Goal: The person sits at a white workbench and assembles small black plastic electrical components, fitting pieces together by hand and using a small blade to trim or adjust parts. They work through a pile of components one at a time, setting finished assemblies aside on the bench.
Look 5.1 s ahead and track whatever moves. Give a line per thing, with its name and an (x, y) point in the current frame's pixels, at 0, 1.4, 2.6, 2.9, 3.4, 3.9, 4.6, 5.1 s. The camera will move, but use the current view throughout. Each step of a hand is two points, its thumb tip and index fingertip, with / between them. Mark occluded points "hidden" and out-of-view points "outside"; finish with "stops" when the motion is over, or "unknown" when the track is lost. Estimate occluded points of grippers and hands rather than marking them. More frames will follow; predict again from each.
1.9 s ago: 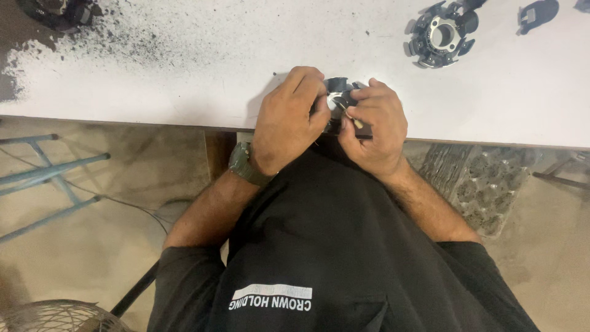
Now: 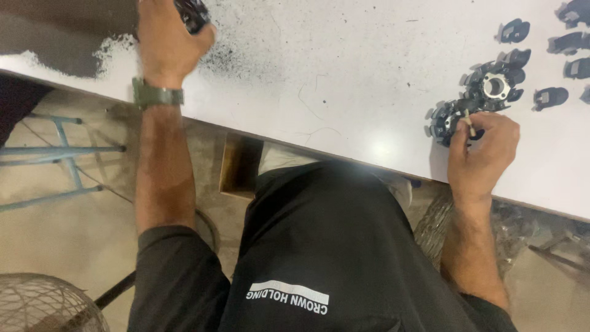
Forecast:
small blade with taped handle: (469, 124) hidden (379, 137) (378, 140) (385, 134) (384, 137) (380, 147) (381, 141)
black stator ring with metal hub: (452, 123) (475, 121) stops
black stator ring with metal hub: hidden (364, 119) (361, 123) (361, 125) (358, 126) (362, 131) stops
right hand: (465, 129)/(472, 126) (376, 130)/(384, 119) (374, 137)/(380, 129) (374, 138)/(376, 130) (378, 130)/(386, 123) (376, 134)/(383, 127) (372, 143)/(378, 137) (374, 137)/(381, 131)

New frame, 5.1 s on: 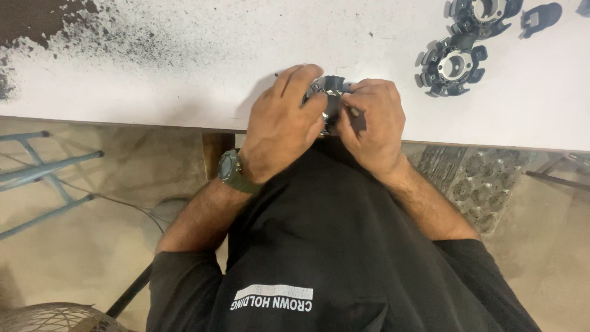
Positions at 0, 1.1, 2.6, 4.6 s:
small blade with taped handle: (350, 109) (341, 115) hidden (337, 86)
black stator ring with metal hub: (329, 104) (331, 104) (523, 33) hidden
left hand: (320, 114)/(321, 99) (314, 105)/(313, 96) (452, 85)/outside (257, 123)/(248, 82)
right hand: (342, 104)/(347, 98) (337, 112)/(341, 106) (475, 63)/(514, 49) outside

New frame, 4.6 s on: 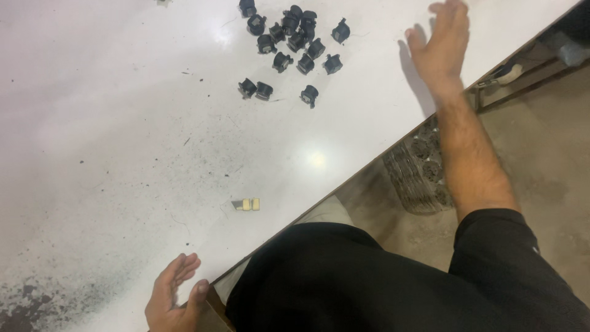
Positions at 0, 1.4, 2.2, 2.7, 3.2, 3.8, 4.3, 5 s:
small blade with taped handle: (247, 204) (264, 178) (256, 188) (257, 190) (262, 189) (264, 182) (259, 193) (249, 202)
left hand: (207, 277)/(183, 254) (259, 234)/(232, 205) (189, 262)/(183, 264) (186, 264)/(183, 265) (185, 264)/(153, 261) (186, 256)/(183, 270) (189, 266)/(186, 288) (196, 259)/(197, 278)
right hand: (403, 32)/(421, 11) (264, 188)/(268, 183) (260, 197)/(266, 191) (261, 197)/(267, 191) (265, 195)/(268, 191) (272, 182)/(275, 179) (265, 193)/(268, 185) (242, 93)/(226, 65)

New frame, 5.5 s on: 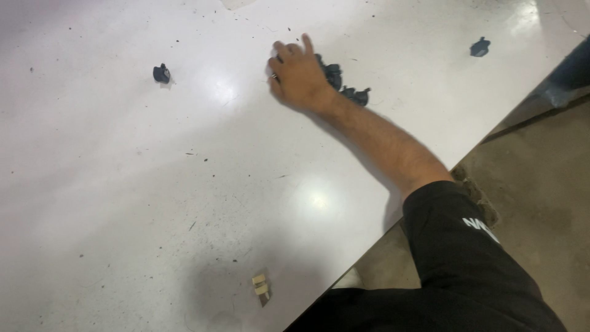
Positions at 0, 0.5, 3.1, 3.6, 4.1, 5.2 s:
small blade with taped handle: (261, 288) (261, 288) (261, 288) (261, 288) (261, 288) (268, 234)
bunch of small black plastic parts: (324, 74) (411, 30) (430, 2) (426, 22) hidden hidden
right hand: (269, 77)/(271, 61) (265, 47)/(258, 20) (372, 29)/outside (240, 170)/(250, 161) (230, 216)/(230, 209) (279, 222)/(268, 216)

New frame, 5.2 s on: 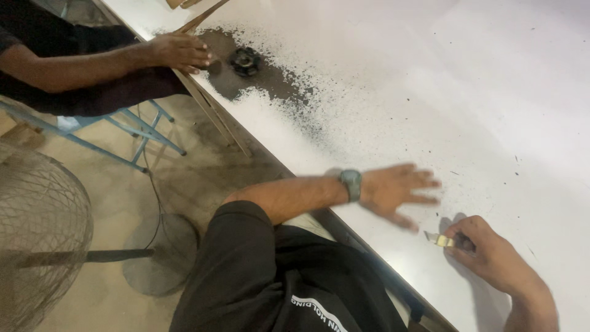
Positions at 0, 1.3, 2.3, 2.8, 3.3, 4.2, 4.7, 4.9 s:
small blade with taped handle: (441, 240) (441, 219) (463, 218) (458, 215) (436, 246) (420, 251) (421, 259) (420, 259)
black stator ring with metal hub: (244, 62) (378, 178) (402, 234) (398, 233) (405, 237) stops
left hand: (421, 236)/(447, 202) (368, 192)/(389, 138) (415, 245)/(405, 233) (354, 217)/(350, 210) (406, 243)/(406, 227) (402, 246)/(403, 238) (398, 240)/(400, 234) (399, 239)/(401, 233)
right hand: (450, 248)/(451, 237) (440, 226)/(448, 221) (456, 225)/(466, 214) (452, 221)/(461, 210) (431, 252)/(443, 245) (410, 252)/(419, 246) (413, 259)/(422, 252) (412, 259)/(421, 252)

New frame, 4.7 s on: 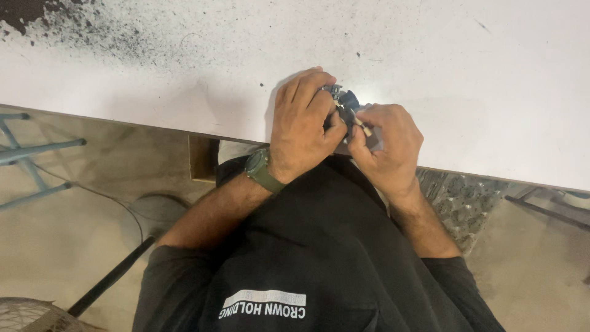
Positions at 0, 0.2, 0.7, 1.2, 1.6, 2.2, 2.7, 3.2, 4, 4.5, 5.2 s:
small blade with taped handle: (363, 127) (361, 128) (359, 130) (360, 128) (357, 130) (360, 119) (358, 119) (357, 129) (349, 136) (347, 128) (471, 92)
black stator ring with metal hub: (336, 109) (335, 109) (336, 113) (336, 110) (336, 111) (334, 116) (329, 117) (334, 122) (336, 123) (340, 121) (477, 77)
left hand: (332, 113)/(330, 106) (332, 112)/(330, 106) (336, 125)/(332, 121) (330, 114)/(330, 105) (331, 113)/(332, 101) (332, 114)/(326, 98) (321, 108)/(325, 97) (324, 111)/(327, 98) (323, 126)/(323, 109) (325, 125)/(325, 110) outside
right hand: (357, 125)/(361, 114) (356, 126)/(361, 116) (354, 126)/(357, 116) (354, 126)/(359, 117) (352, 125)/(353, 118) (356, 116)/(361, 108) (352, 117)/(358, 108) (348, 126)/(354, 120) (344, 130)/(347, 126) (345, 128)/(348, 122) (468, 107)/(475, 103)

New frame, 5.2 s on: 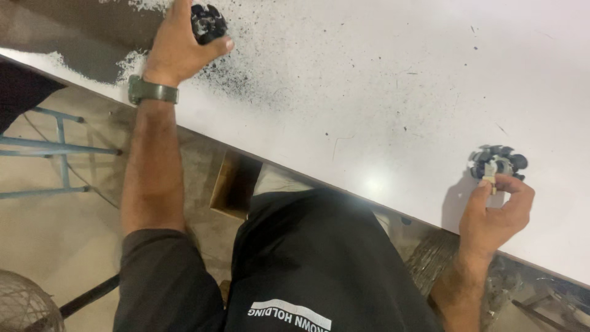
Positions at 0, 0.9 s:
small blade with taped handle: (490, 177) (473, 185)
black stator ring with metal hub: (496, 166) (519, 161)
black stator ring with metal hub: (206, 25) (363, 163)
left hand: (242, 56)/outside (370, 188)/(377, 150)
right hand: (486, 189)/(493, 187) (465, 188)/(485, 187)

